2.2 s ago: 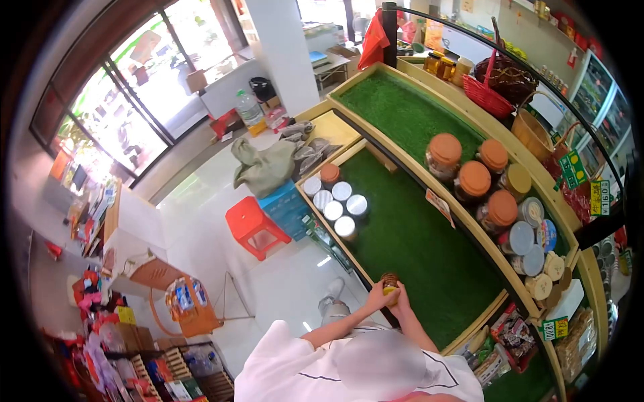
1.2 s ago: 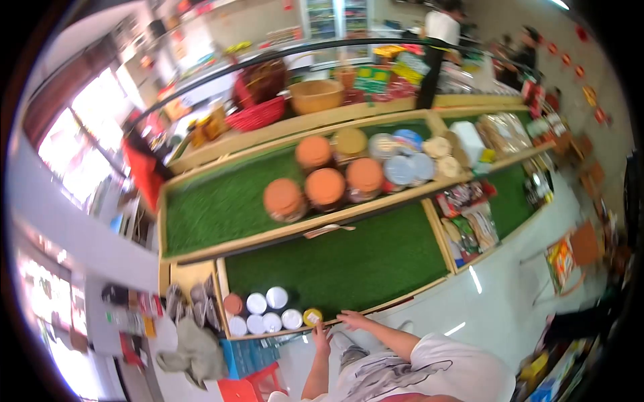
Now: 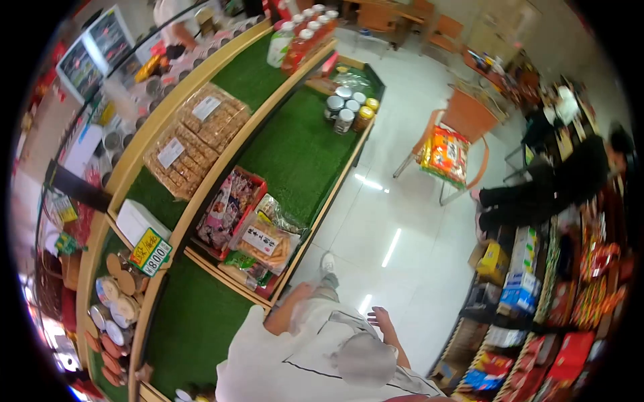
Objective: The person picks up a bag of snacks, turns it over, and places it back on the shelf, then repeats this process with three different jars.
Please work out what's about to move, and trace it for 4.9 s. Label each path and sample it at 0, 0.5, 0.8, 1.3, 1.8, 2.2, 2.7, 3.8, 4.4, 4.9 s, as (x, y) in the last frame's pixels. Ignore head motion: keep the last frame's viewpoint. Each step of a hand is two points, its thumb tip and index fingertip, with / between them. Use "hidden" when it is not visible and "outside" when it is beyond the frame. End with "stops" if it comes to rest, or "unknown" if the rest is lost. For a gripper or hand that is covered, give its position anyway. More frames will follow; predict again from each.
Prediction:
yellow-lidded glass jar: (363, 119) (363, 119) (363, 119) (364, 119) (364, 136) (364, 177) (349, 256) (230, 359) outside (201, 395)
left hand: (314, 289)/(313, 289) (311, 248)/(310, 256) (345, 182)/(342, 189) (363, 111)/(364, 119) (367, 124)/(359, 136) (372, 171)/(363, 189) (355, 247)/(344, 265) (237, 347)/(238, 356) (205, 401)/outside (199, 390)/(207, 392)
right hand: (374, 307)/(372, 307) (382, 206)/(382, 209) (376, 141)/(376, 143) (371, 108)/(370, 110) (359, 126)/(358, 133) (359, 175)/(360, 183) (348, 260)/(353, 263) (226, 355)/(232, 359) (203, 397)/(212, 399) (230, 380)/(233, 376)

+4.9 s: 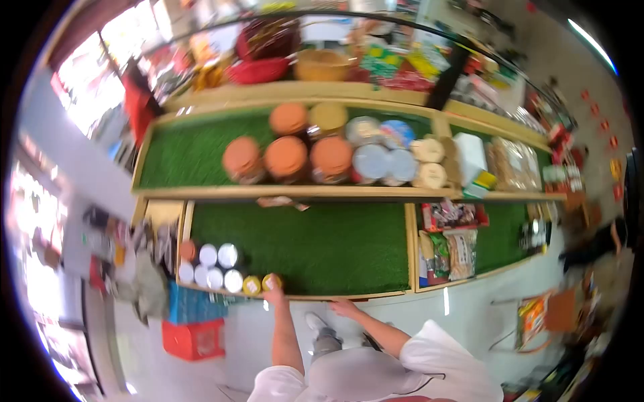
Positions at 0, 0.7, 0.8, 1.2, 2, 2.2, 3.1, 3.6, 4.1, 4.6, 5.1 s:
yellow-lidded glass jar: (540, 250) (540, 250) (540, 250) (540, 250) (540, 250) (541, 251) (535, 251) (524, 263) (506, 280) (482, 301) (443, 299)
left hand: (270, 276)/(264, 283) (435, 324)/(429, 321) (466, 324)/(462, 321) (486, 302)/(480, 300) (531, 262)/(526, 264) (534, 260)/(530, 263) (539, 251)/(536, 256) (536, 250)/(532, 255) (517, 270)/(512, 273) (485, 302)/(483, 302) (452, 305)/(443, 308)
right hand: (330, 305)/(330, 304) (458, 385)/(453, 385) (454, 389)/(448, 387) (467, 361)/(461, 362) (542, 262)/(541, 264) (545, 249)/(545, 250) (542, 249)/(540, 248) (536, 250)/(534, 252) (519, 272)/(516, 278) (483, 303)/(480, 310) (451, 295)/(448, 303)

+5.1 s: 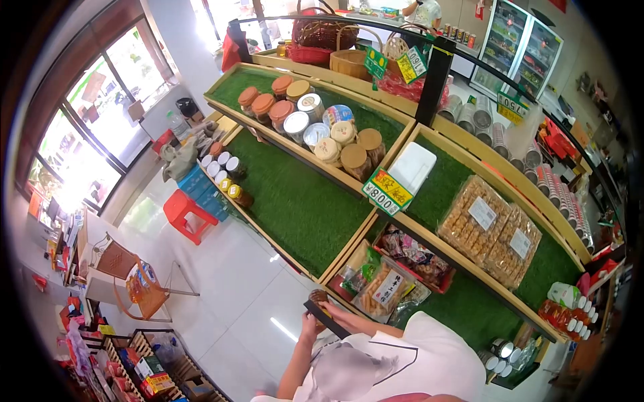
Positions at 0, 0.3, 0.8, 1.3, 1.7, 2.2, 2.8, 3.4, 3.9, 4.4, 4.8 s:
yellow-lidded glass jar: (318, 300) (317, 275) (298, 253) (248, 210) (244, 201) stops
left hand: (316, 311)/(313, 309) (312, 282)/(309, 282) (296, 254)/(293, 256) (244, 202)/(243, 212) (236, 195)/(237, 201) (239, 207)/(242, 212) (322, 319)/(318, 315) (378, 360)/(374, 356) (438, 369)/(432, 367) (496, 364)/(495, 357) (485, 366)/(481, 363)
right hand: (323, 302)/(316, 307) (322, 281)/(315, 286) (294, 250)/(290, 254) (246, 198)/(243, 207) (248, 196)/(247, 205) (303, 290)/(306, 292) (276, 390)/(274, 386) outside outside (502, 372)/(495, 369) (499, 365)/(495, 362)

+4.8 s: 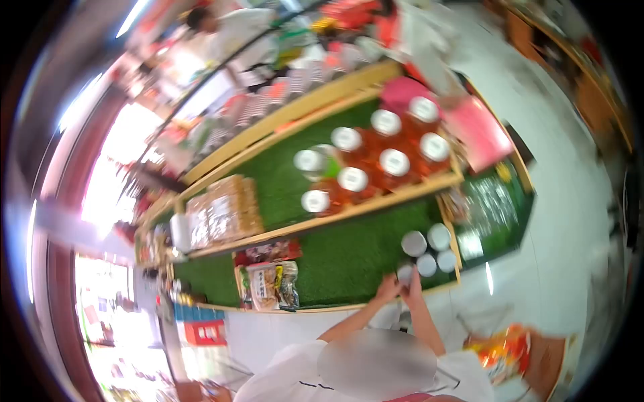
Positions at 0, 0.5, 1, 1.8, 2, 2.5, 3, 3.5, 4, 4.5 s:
clear jar with silver lid: (406, 274) (392, 281) (314, 333) (245, 347) (230, 341) (210, 308) (202, 299) stops
left hand: (402, 279)/(396, 279) (375, 291)/(373, 286) (302, 338)/(308, 335) (235, 350)/(245, 353) (220, 342)/(229, 346) (199, 309)/(207, 311) (195, 300)/(201, 299) (194, 302)/(200, 301) (202, 303)/(209, 304) (259, 354)/(263, 352)
right hand: (413, 268)/(407, 268) (389, 272)/(386, 275) (299, 348)/(304, 332) (235, 357)/(238, 344) (220, 347)/(224, 335) (202, 315)/(208, 304) (194, 302)/(200, 294) (193, 303)/(197, 293) (225, 333)/(232, 329) outside

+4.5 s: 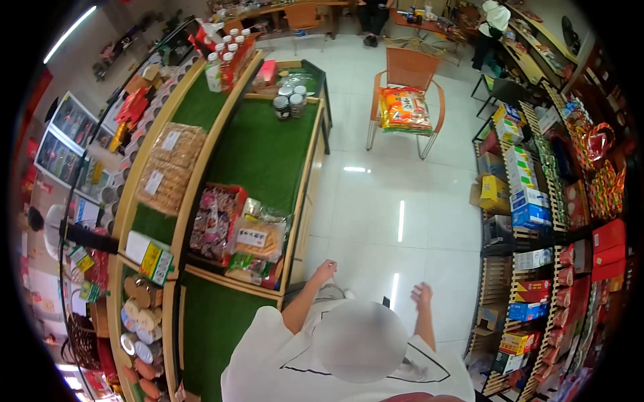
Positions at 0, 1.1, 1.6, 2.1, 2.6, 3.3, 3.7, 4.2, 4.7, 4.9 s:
clear jar with silver lid: (297, 104) (297, 104) (297, 102) (298, 110) (305, 147) (312, 214) (299, 235) (279, 263) (270, 307) (271, 330)
left hand: (336, 266)/(335, 266) (297, 153)/(300, 156) (292, 100)/(297, 103) (294, 107)/(299, 108) (297, 135)/(291, 149) (309, 205)/(311, 222) (293, 231)/(304, 248) (269, 262)/(283, 274) (266, 306)/(276, 312) (266, 329)/(277, 332)
right hand: (423, 283)/(421, 281) (320, 124)/(322, 125) (292, 87)/(291, 81) (295, 98)/(295, 97) (291, 134)/(293, 147) (302, 213)/(313, 219) (290, 241)/(300, 242) (271, 269)/(281, 271) (262, 309)/(272, 312) (264, 331)/(274, 332)

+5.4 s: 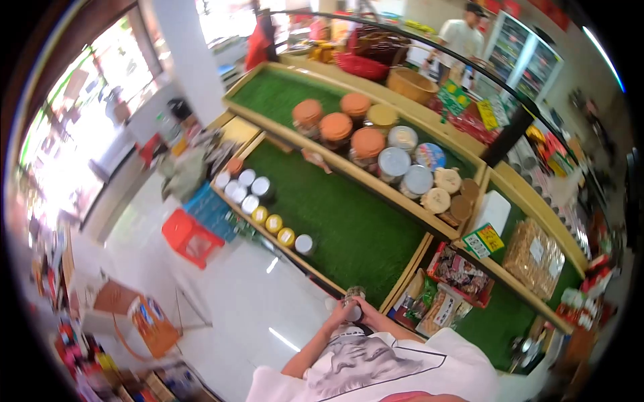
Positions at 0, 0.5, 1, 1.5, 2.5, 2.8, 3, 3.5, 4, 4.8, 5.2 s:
clear jar with silver lid: (353, 305) (356, 278) (342, 266) (318, 253) (321, 263) (324, 273) stops
clear jar with silver lid: (522, 360) (522, 360) (522, 360) (522, 360) (522, 360) (522, 360) (522, 360) (522, 360) (522, 360) (513, 363) (494, 368)
left hand: (356, 300)/(345, 300) (358, 273)/(350, 279) (345, 265)/(340, 264) (321, 251)/(324, 261) (317, 251)/(315, 263) (366, 337)/(364, 334) (403, 378)/(404, 373) (446, 370)/(439, 368) (479, 361)/(474, 359) (517, 361)/(509, 365) (500, 367)/(494, 370)
right hand: (353, 296)/(346, 300) (351, 271)/(344, 276) (345, 261)/(335, 264) (324, 250)/(315, 254) (359, 326)/(360, 325) outside outside outside (510, 381)/(507, 381) (520, 363)/(516, 363) (501, 365)/(496, 366)

